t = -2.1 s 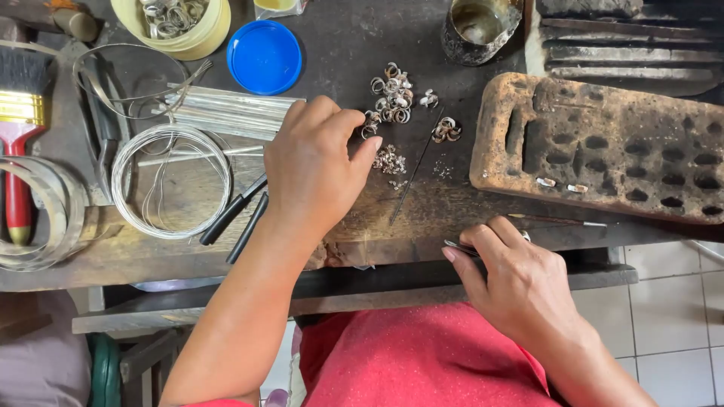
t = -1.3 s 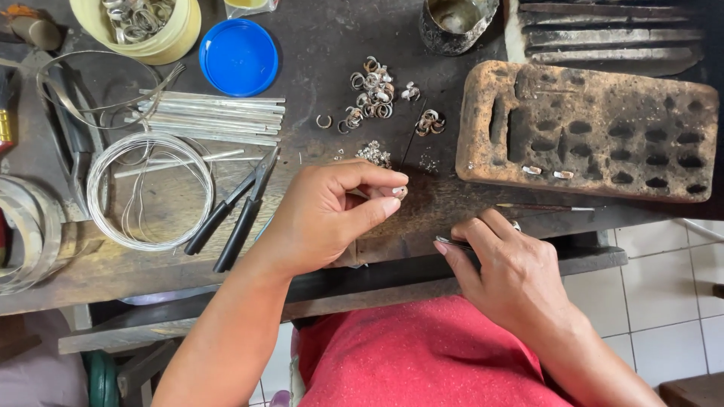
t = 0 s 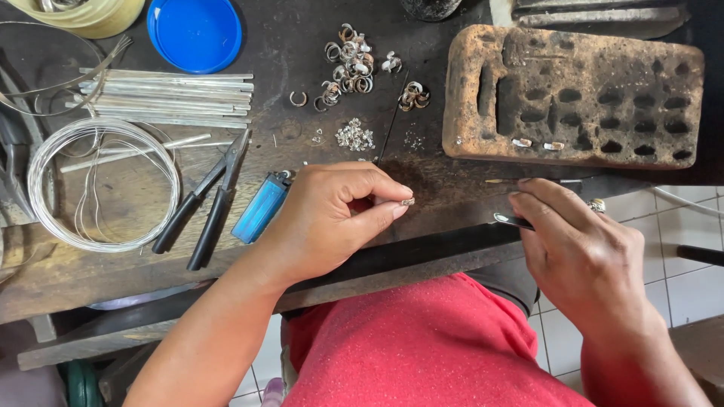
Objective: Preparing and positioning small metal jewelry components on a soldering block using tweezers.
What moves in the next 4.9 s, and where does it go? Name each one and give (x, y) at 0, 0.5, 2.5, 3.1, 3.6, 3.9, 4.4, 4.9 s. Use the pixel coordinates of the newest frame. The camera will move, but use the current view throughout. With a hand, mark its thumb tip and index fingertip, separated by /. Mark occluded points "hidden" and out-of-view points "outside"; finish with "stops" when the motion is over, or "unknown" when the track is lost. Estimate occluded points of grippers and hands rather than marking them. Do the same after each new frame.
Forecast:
small silver open ring: (407, 201) (399, 193) (397, 183) (398, 188) (398, 179) (401, 183) stops
metal tweezers: (511, 220) (511, 210) outside outside hidden hidden hidden hidden
thin brown paintbrush: (532, 181) (507, 189) outside outside (520, 53) (547, 165) (484, 194) (481, 195)
left hand: (404, 208)/(410, 203) (393, 194)/(397, 194) (398, 189)/(399, 185) (393, 190)/(401, 185) (396, 186)/(401, 183) stops
right hand: (541, 212)/(514, 200) (560, 208)/(524, 183) outside outside unknown

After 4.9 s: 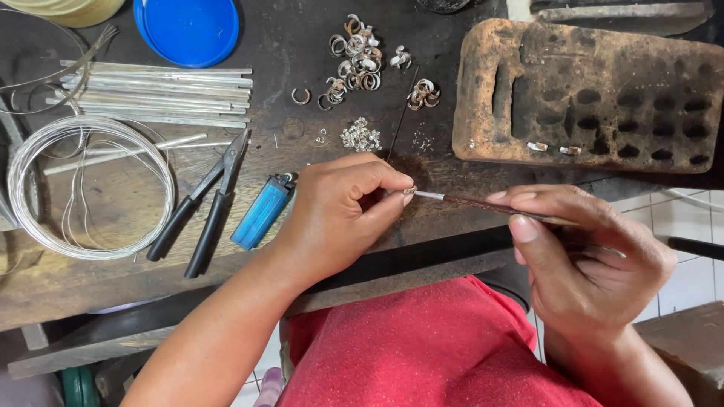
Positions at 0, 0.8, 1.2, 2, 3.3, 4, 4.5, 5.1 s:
small silver open ring: (409, 190) (410, 191) (398, 176) (397, 178) (405, 179) (404, 178) stops
metal tweezers: hidden hidden (587, 282) (591, 284) (488, 201) (492, 192) (495, 203) (490, 207)
thin brown paintbrush: (496, 208) (488, 211) (555, 237) (574, 204) stops
left hand: (405, 191)/(410, 186) (404, 194)/(411, 189) (396, 180)/(397, 179) (398, 178)/(399, 180) (405, 182)/(408, 180) (404, 181)/(406, 179) (398, 175)/(403, 170) (396, 175)/(403, 170)
right hand: (515, 208)/(516, 203) (508, 215)/(511, 208) (571, 239)/(550, 218) (568, 285)/(538, 230) (474, 187)/(480, 182) (477, 179)/(483, 179) (483, 203)/(494, 190) (472, 206)/(482, 195)

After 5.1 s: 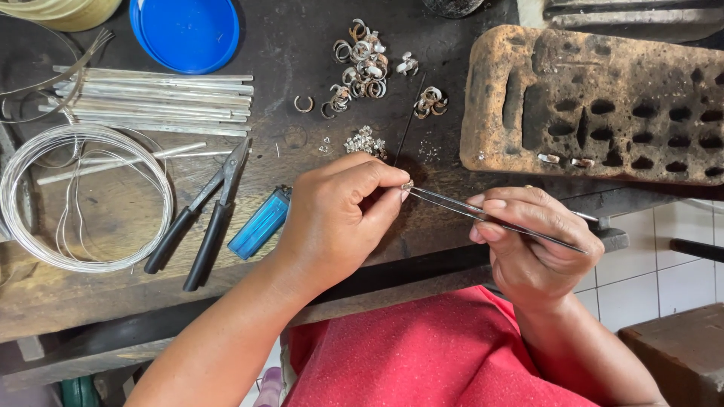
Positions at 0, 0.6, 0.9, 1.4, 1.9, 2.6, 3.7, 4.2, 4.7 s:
small silver open ring: (407, 184) (402, 179) (403, 180) (404, 182) (404, 183) (409, 185) (325, 132) stops
metal tweezers: (498, 220) (512, 207) (507, 201) (508, 202) (502, 202) (502, 219) (484, 221) (433, 190) (438, 188)
left hand: (400, 186)/(408, 181) (400, 182)/(405, 177) (400, 183)/(404, 178) (402, 184)/(406, 181) (402, 185)/(406, 183) (410, 186)/(412, 181) (331, 138)/(327, 129) (323, 135)/(317, 127) (325, 137)/(318, 128)
right hand: (479, 220)/(489, 208) (495, 193)/(501, 191) (489, 189)/(498, 187) (490, 190)/(497, 191) (488, 190)/(492, 190) (486, 217)/(495, 207) (466, 220)/(479, 203) (417, 182)/(420, 173) (422, 182)/(423, 175)

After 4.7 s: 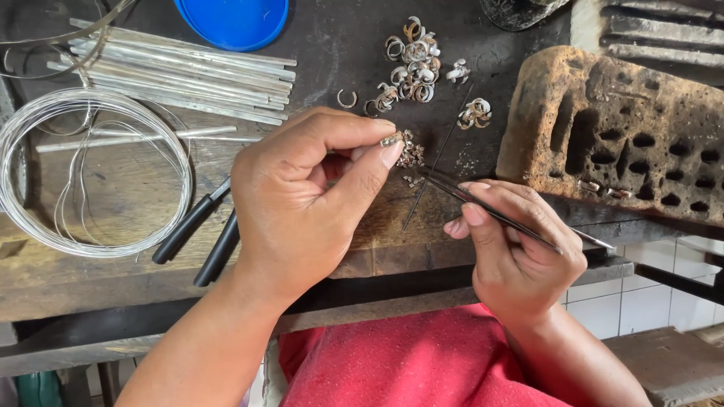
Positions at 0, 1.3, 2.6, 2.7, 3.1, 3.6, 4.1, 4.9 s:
small silver open ring: (391, 140) (435, 181) (453, 205) stops
metal tweezers: (491, 209) (546, 254) (554, 252) (552, 251) (547, 252) stops
left hand: (392, 144)/(388, 135) (434, 182)/(437, 177) (450, 208)/(454, 206) stops
right hand: (474, 200)/(475, 193) (532, 252)/(537, 240) (544, 256)/(542, 239) (540, 253)/(540, 236) (534, 251)/(535, 236) stops

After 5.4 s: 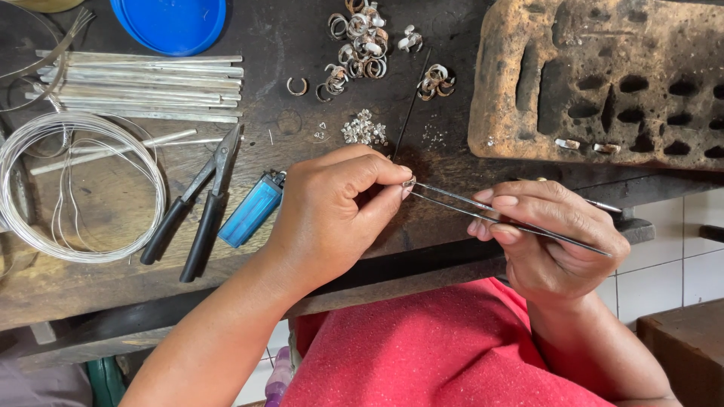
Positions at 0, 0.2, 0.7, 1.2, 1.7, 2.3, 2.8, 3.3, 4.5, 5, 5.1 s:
metal tweezers: (512, 220) (513, 220) (512, 221) (512, 221) (510, 225) (511, 222) (511, 222) (510, 221) (456, 225) (436, 213) (436, 215)
left hand: (406, 182)/(409, 180) (406, 182)/(408, 180) (406, 182)/(409, 180) (406, 182)/(408, 180) (408, 184)/(407, 182) (408, 184)/(407, 182) (408, 182)/(407, 180) (408, 183)/(407, 180) (410, 196)/(412, 185) stops
right hand: (494, 221)/(498, 203) (495, 220)/(499, 203) (495, 220)/(500, 204) (496, 220)/(501, 203) (494, 219)/(498, 206) (496, 219)/(500, 206) (496, 216)/(501, 206) (496, 217)/(500, 205) (449, 206)/(432, 194) (430, 199)/(416, 186) (434, 198)/(417, 187)

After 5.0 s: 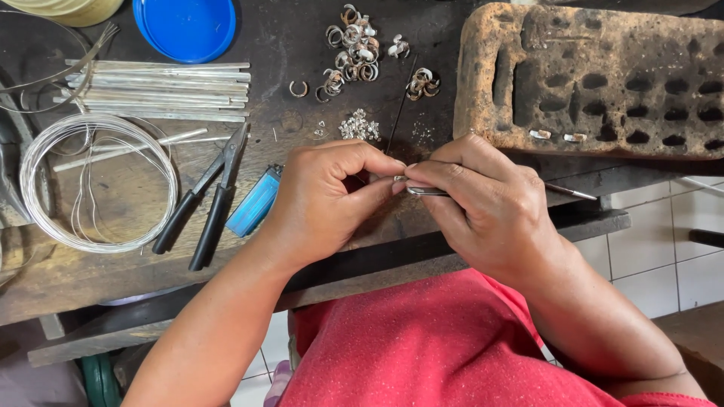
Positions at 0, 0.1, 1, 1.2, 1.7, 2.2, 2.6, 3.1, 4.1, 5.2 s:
small silver open ring: (399, 177) (399, 178) (652, 136) (631, 136) (621, 137) (615, 139) (620, 137) (618, 139) (654, 142) (645, 145)
metal tweezers: (428, 191) (428, 193) (696, 154) (665, 152) (652, 153) (642, 157) (648, 152) (647, 153) (691, 158) (669, 157)
left hand: (406, 182)/(410, 171) (406, 183)/(409, 171) (389, 187)/(390, 160) (387, 185)/(387, 158) (385, 186)/(385, 162) stops
right hand: (422, 179)/(410, 168) (426, 177)/(410, 168) (679, 138)/(665, 133) (665, 139)/(651, 134) (655, 140)/(642, 134) (652, 145)/(635, 137) (647, 140)/(638, 133) (649, 141)/(637, 135) (678, 146)/(673, 139) (687, 151)/(667, 141)

